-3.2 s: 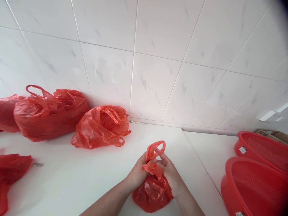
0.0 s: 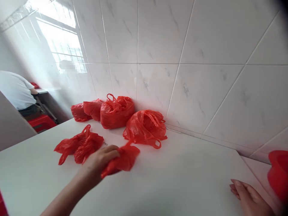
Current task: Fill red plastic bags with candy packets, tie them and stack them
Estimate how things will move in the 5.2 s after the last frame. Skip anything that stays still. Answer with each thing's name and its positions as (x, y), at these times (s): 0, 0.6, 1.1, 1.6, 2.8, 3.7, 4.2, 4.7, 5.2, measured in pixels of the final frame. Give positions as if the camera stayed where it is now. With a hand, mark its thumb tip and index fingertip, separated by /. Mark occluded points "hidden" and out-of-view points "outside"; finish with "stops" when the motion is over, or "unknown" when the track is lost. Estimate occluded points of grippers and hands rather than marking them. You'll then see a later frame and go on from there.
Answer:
red plastic bag of candy: (124, 158) (109, 150) stops
thin red plastic bag: hidden hidden hidden hidden (197, 154) (193, 162) (200, 167) (200, 174) (199, 162)
left hand: (120, 165)/(122, 161) (166, 182)/(174, 171) (157, 128)/(158, 127) (154, 128)/(152, 124) (152, 132)/(151, 124) (184, 156)/(191, 161) (179, 157)/(173, 160) (191, 173)/(184, 160) (187, 168)/(183, 168)

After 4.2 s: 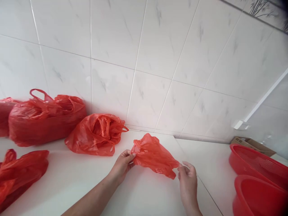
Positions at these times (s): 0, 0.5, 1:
left hand: (137, 152)/(133, 157) (147, 163)/(142, 154) (143, 160)/(141, 162)
right hand: (180, 163)/(182, 164) (154, 177)/(153, 181) (159, 170)/(165, 160)

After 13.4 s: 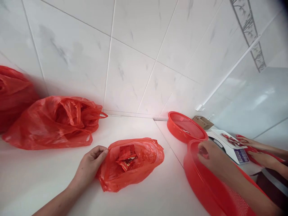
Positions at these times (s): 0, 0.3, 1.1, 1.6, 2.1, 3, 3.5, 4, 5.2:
thin red plastic bag: (130, 163) (124, 166) (131, 162) (138, 153) (142, 139) (142, 158) (145, 158) (145, 161) (142, 161)
handful of red candy packets: (127, 157) (127, 157) (127, 155) (130, 159) (134, 159) (146, 160) hidden hidden hidden
small red and gold candy packet: (203, 152) (144, 160) (130, 160) hidden hidden hidden hidden hidden hidden
left hand: (111, 151)/(108, 156) (108, 151)/(106, 157) (109, 154)/(107, 142) (105, 148)/(112, 141) (115, 107)/(109, 101) (127, 122)/(126, 116) (150, 127)/(145, 110) (146, 139)/(146, 142) (143, 139)/(142, 141)
right hand: (198, 152)/(203, 153) (152, 161)/(144, 161) (158, 147)/(155, 147) (166, 140)/(166, 142) (189, 124)/(188, 125) (171, 128)/(162, 122) (150, 130)/(149, 141) (148, 132)/(146, 134) (147, 135)/(143, 135)

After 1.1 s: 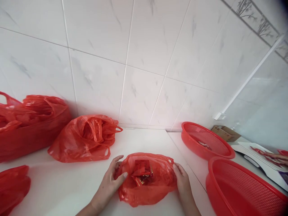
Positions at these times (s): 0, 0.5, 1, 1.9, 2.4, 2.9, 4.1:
thin red plastic bag: (146, 179) (153, 170) (157, 158) (159, 180) (162, 179) (162, 181) (158, 180)
handful of red candy packets: (142, 171) (145, 176) (150, 177) (163, 182) hidden hidden hidden
left hand: (126, 170)/(124, 157) (123, 164)/(129, 156) (132, 129)/(127, 123) (143, 143)/(142, 137) (165, 146)/(158, 129) (160, 156)/(161, 160) (158, 156)/(157, 159)
right hand: (173, 164)/(170, 163) (182, 157)/(183, 159) (207, 141)/(206, 142) (187, 148)/(176, 140) (165, 148)/(164, 159) (163, 151)/(160, 152) (161, 151)/(157, 150)

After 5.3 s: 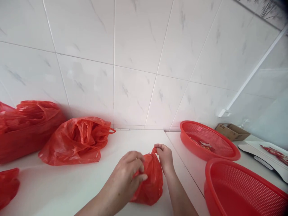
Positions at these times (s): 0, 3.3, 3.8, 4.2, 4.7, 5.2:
thin red plastic bag: (148, 180) outside stops
red bag stuffed with spare bags: (76, 141) (79, 140) (81, 150) (84, 150) (80, 144) (70, 140)
crumpled red plastic bag: hidden hidden hidden hidden (117, 153) (138, 146)
left hand: (140, 175)/(141, 180) (103, 133)/(102, 129) (91, 160)/(101, 154) (92, 161)/(95, 159) (86, 148)/(83, 144) (75, 144)/(68, 138)

